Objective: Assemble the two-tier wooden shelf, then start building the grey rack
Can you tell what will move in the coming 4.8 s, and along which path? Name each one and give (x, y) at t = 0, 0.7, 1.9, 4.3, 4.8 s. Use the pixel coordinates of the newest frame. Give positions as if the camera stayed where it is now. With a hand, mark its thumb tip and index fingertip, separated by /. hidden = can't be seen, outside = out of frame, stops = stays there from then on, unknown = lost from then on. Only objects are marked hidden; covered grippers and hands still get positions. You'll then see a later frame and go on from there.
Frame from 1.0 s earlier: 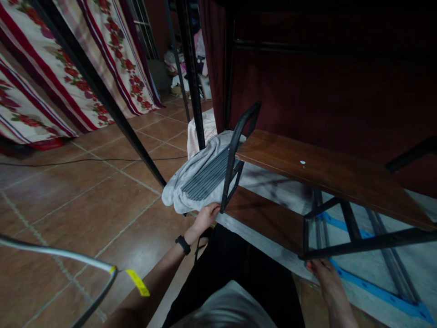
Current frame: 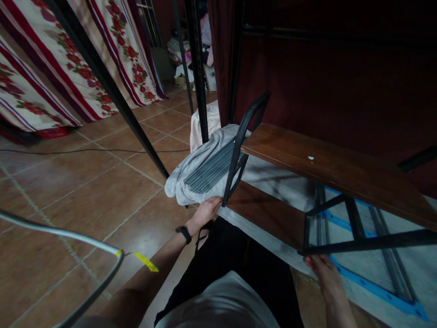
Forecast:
right hand: (309, 253)/(311, 255) (310, 255)/(313, 256) (308, 250)/(309, 253) (309, 214)/(312, 220) (308, 212)/(313, 216)

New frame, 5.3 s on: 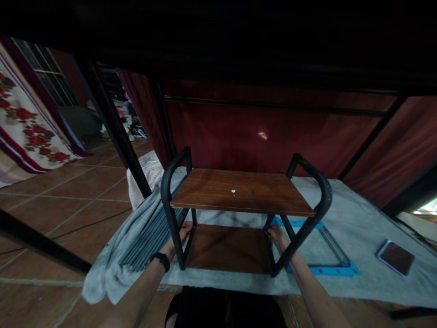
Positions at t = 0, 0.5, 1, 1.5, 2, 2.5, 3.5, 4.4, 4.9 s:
two-tier wooden shelf with black frame: (234, 205) (234, 205) (234, 205) (235, 201) (274, 195) outside outside outside outside
left hand: (196, 226)/(192, 229) (176, 199)/(173, 201) (169, 171)/(175, 165) (175, 160)/(185, 163) unknown
right hand: (265, 227)/(270, 230) (294, 205)/(292, 208) (314, 169)/(307, 174) (311, 168)/(304, 171) (397, 149)/(382, 152) unknown

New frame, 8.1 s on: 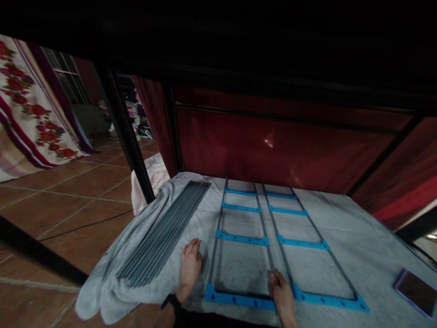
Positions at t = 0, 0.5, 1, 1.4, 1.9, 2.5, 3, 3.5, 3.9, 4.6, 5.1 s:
grey rack side frame with blue crossbars: (242, 239) (241, 236) (240, 237) (237, 237) stops
left hand: (195, 253)/(202, 242) (195, 253)/(203, 245) (200, 248)/(204, 245) (207, 253)/(207, 250) (205, 256)/(207, 250) (205, 257)/(207, 252) (211, 241)/(211, 229) (214, 242)/(214, 230) stops
right hand: (266, 270)/(267, 273) (267, 266)/(265, 268) (269, 268)/(268, 268) (267, 274)/(265, 269) (262, 272)/(264, 266) (261, 272)/(264, 263) (254, 247)/(258, 237) (257, 247)/(256, 238) (251, 215)/(252, 209) (251, 212)/(251, 209) (260, 267)/(264, 254)

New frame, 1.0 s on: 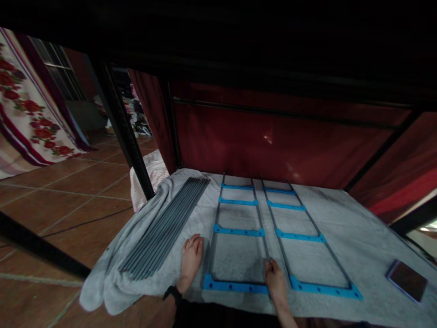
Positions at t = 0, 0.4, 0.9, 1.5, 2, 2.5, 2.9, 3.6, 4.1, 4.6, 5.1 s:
left hand: (200, 243)/(204, 240) (207, 247)/(208, 244) (205, 250)/(207, 244) (205, 251)/(207, 246) (211, 236)/(210, 224) (214, 237)/(214, 225) (214, 238)/(213, 225) (214, 238)/(213, 225) (215, 236)/(213, 224) (212, 265)/(212, 247) (208, 260)/(210, 249)
right hand: (268, 260)/(266, 261) (265, 266)/(264, 261) (261, 265)/(262, 259) (260, 265)/(263, 256) (253, 241)/(257, 232) (255, 241)/(255, 233) (250, 210)/(252, 205) (250, 207)/(250, 205) (258, 260)/(263, 248) (260, 264)/(262, 254) (266, 225)/(263, 228)

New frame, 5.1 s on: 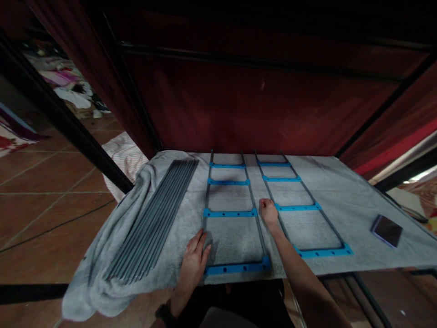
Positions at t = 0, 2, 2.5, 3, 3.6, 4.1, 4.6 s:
grey metal rod: hidden hidden (173, 214) (183, 197) (277, 216) (319, 162) (312, 149)
left hand: (207, 248)/(208, 235) (158, 235)/(164, 230) (160, 229)/(163, 225) (172, 225)/(174, 224) (204, 218)/(208, 216) (192, 210)/(195, 203) (192, 211)/(194, 204)

